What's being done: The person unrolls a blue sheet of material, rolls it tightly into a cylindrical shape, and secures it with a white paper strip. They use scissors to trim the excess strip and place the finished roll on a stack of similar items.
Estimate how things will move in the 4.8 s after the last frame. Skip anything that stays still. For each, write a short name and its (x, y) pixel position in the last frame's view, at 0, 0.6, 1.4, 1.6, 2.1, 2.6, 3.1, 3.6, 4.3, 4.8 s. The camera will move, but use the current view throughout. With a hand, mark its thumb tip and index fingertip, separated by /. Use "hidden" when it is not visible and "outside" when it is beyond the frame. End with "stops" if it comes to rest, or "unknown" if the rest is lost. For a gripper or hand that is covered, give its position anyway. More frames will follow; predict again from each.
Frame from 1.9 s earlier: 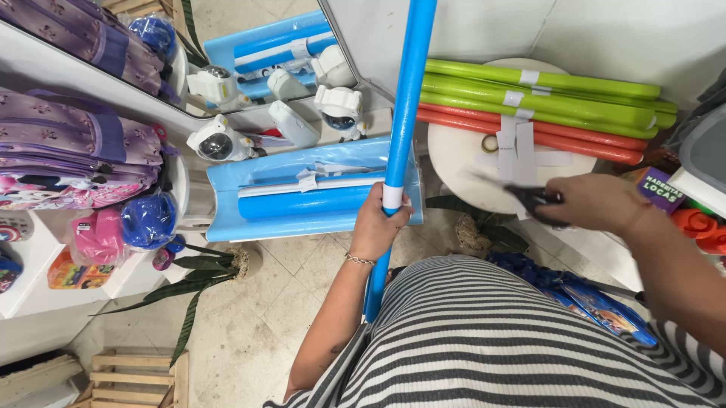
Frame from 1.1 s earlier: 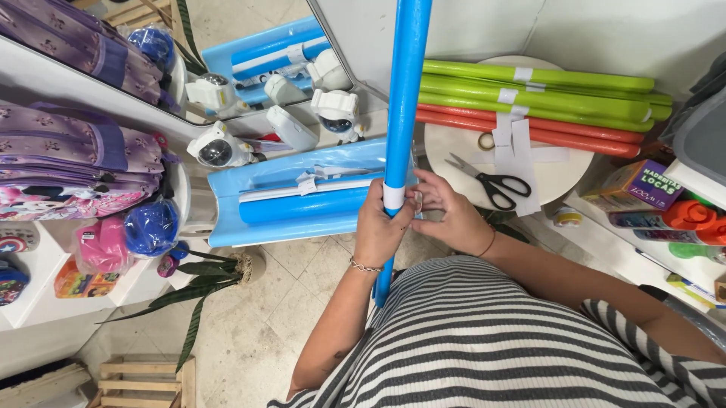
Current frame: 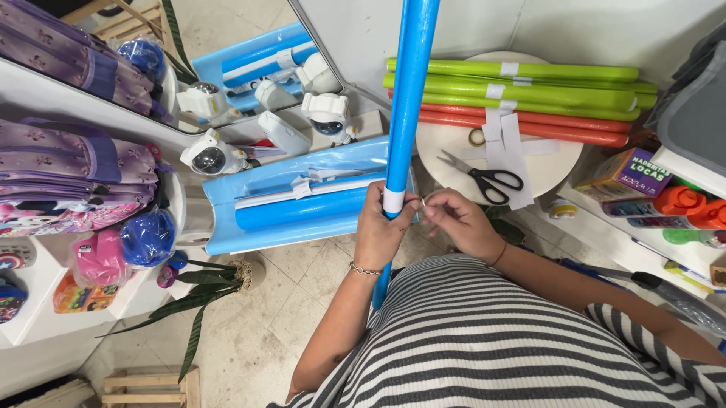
blue paper roll with white band: (395, 195) (394, 198) (411, 192) (431, 195) (432, 172) (497, 96) (504, 80) (504, 80) (474, 175) (501, 86)
small clear tape roll: (424, 206) (537, 203) stops
left hand: (414, 204)/(400, 189) (411, 209)/(396, 195) (435, 200)/(401, 156) (453, 201)/(415, 154) (418, 203)/(410, 168) (392, 213)/(372, 191) (355, 240)/(345, 231) (304, 249)/(300, 242) (342, 233)/(340, 223) (383, 219)/(379, 209)
right hand: (429, 210)/(427, 211) (536, 190)/(539, 196) (444, 208)/(438, 161) (425, 216)/(425, 160) (436, 167)/(433, 167) (501, 88)/(498, 95) (488, 101)/(487, 105) (391, 192)/(415, 187) (440, 172)/(440, 179) (464, 78)/(469, 89)

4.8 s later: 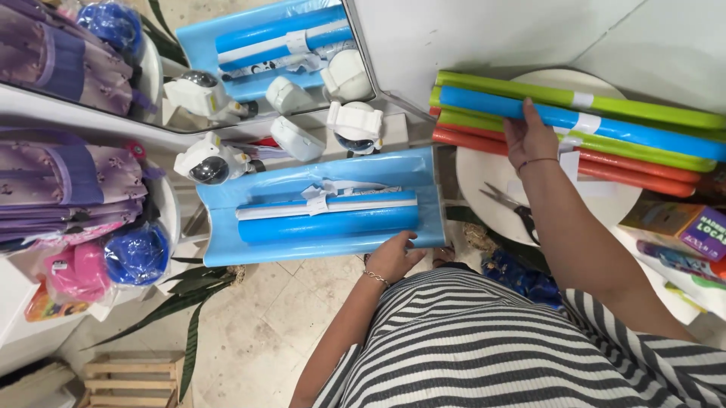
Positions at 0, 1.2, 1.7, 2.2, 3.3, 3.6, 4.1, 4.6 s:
blue paper roll with white band: (585, 124) (564, 102) stops
blue sheet with white backing: hidden (326, 219) (320, 222) (321, 224) (309, 217) (285, 213) stops
curled bundle of blue sheets: (329, 222) (334, 221) (317, 226) (321, 230) (321, 198) (316, 190) (306, 189) (301, 195)
left hand: (424, 253)/(415, 237) (363, 269)/(357, 262) (352, 227)/(347, 204) (341, 206)/(339, 198) (322, 218)/(319, 213) (283, 234)/(278, 230) (267, 236)/(263, 232) (286, 217)/(285, 212)
right hand: (529, 98)/(528, 107) (408, 207)/(420, 208) (389, 241)/(403, 237) (390, 250)/(402, 245) (408, 225)/(408, 211) (409, 216)/(405, 202) (394, 192)/(403, 179) (387, 211)/(394, 201)

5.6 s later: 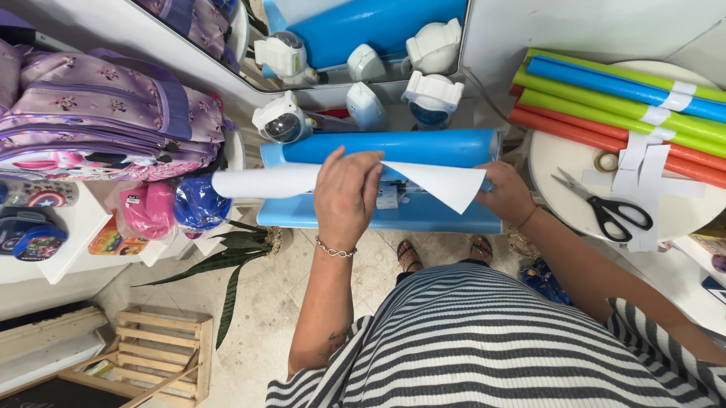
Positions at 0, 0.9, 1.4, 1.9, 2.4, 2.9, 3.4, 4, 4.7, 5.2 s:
blue sheet with white backing: (357, 178) (347, 195) (434, 273) (428, 385) outside (484, 402) (484, 370) outside (362, 373) (429, 385)
curled bundle of blue sheets: (388, 147) (397, 167) (401, 177) stops
left hand: (380, 166)/(381, 159) (326, 180)/(323, 177) (357, 283)/(331, 230) (449, 395)/(364, 372) outside/(410, 399) (476, 378)/(453, 368) (392, 398)/(395, 375) (292, 406)/(301, 391) (297, 392)/(296, 378) outside
right hand: (462, 187)/(464, 176) (447, 163)/(437, 151) (480, 326)/(471, 308) (443, 400)/(447, 384) outside (506, 400)/outside (615, 398)/(570, 328) outside/(463, 388) (441, 379)/(434, 352) outside/(487, 398)

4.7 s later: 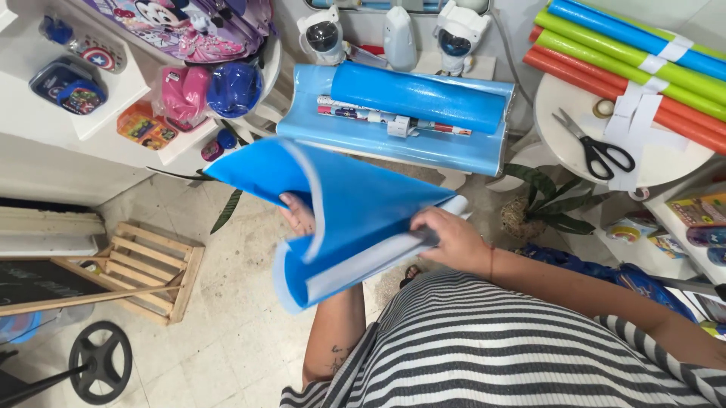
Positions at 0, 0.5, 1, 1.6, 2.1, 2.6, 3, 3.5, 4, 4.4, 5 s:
blue sheet with white backing: (346, 215) (403, 224) (431, 255) (445, 246) (452, 250) (448, 256) (448, 259) (461, 251) (448, 256) (449, 250) (453, 250)
left hand: (290, 191)/(290, 194) (247, 239)/(231, 237) (394, 269)/(397, 241) (397, 245)/(383, 252) (400, 253)/(403, 258) (413, 280)/(406, 256) (415, 285)/(411, 260) (404, 292)/(400, 283) (404, 263)/(408, 257) (409, 267)/(411, 259) (413, 249)/(417, 247)
right hand: (413, 255)/(412, 227) (447, 260)/(452, 244) (448, 269)/(448, 244) (483, 247)/(476, 233) (500, 253)/(484, 241) (510, 269)/(511, 259) (523, 264)/(522, 256) (514, 239)/(510, 232) (522, 273)/(523, 268) (522, 265)/(517, 252) (518, 274)/(524, 269)

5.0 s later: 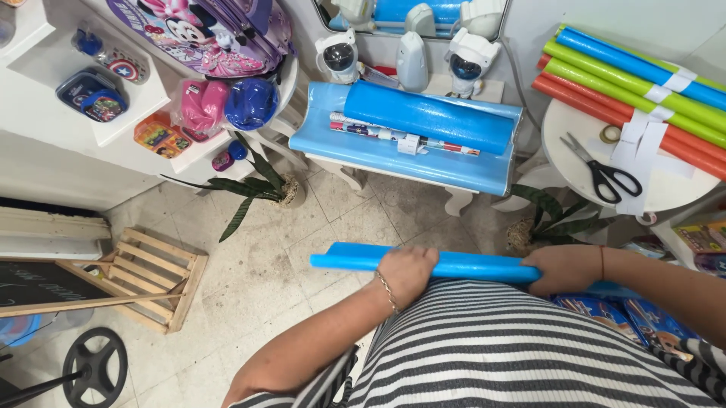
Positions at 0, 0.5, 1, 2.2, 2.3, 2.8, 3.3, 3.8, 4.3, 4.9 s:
blue sheet with white backing: (465, 266) (467, 265) (460, 272) (453, 253) (443, 251) (416, 249) (341, 197) (340, 197) (355, 197) (464, 161)
left hand: (425, 264)/(428, 262) (427, 290)/(424, 279) (432, 262)/(433, 262) (454, 264)/(455, 245) (439, 265)/(438, 251) (420, 256)/(424, 243) (327, 170)/(327, 174) (344, 176)/(341, 181) (372, 181)/(364, 175) (462, 180)/(454, 167)
right hand: (529, 293)/(535, 289) (522, 266)/(520, 251) (535, 292)/(540, 283) (459, 254)/(467, 242) (465, 260)/(472, 247) (495, 198)/(492, 183) (524, 175)/(498, 176) (440, 235)/(447, 192) (437, 250)/(442, 230) (581, 196)/(593, 188)

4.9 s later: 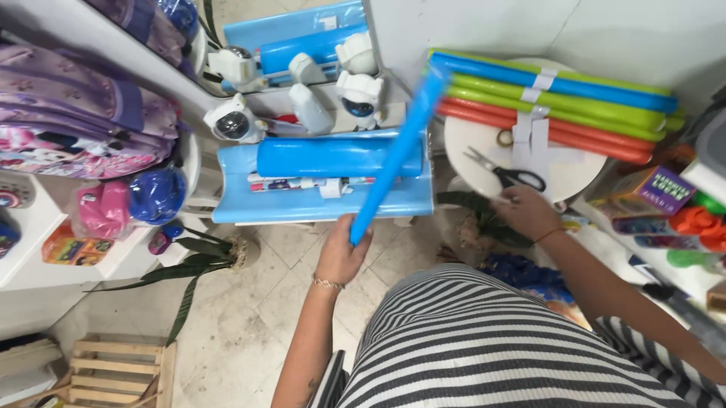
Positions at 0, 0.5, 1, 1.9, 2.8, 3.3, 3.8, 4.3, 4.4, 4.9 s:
blue sheet with white backing: (369, 213) (398, 226) (406, 205) (434, 177) (441, 173) (436, 175) (439, 171) (435, 163) stops
white paper strip: (540, 143) (534, 145) (544, 117) (443, 178) (445, 179) (440, 176) (444, 174) (438, 163) stops
left hand: (371, 233)/(362, 221) (407, 240)/(395, 225) (414, 214)/(404, 209) (419, 174)/(423, 178) (435, 187)/(436, 188) (430, 183)/(439, 190) (430, 169)/(439, 181) (433, 179)/(434, 179) stops
right hand: (492, 205)/(501, 192) (527, 155)/(543, 152) (545, 123)/(554, 120) (434, 181)/(447, 180) (434, 185)/(429, 168) (446, 186)/(453, 180) (441, 186)/(433, 175) (433, 174)/(429, 163) stops

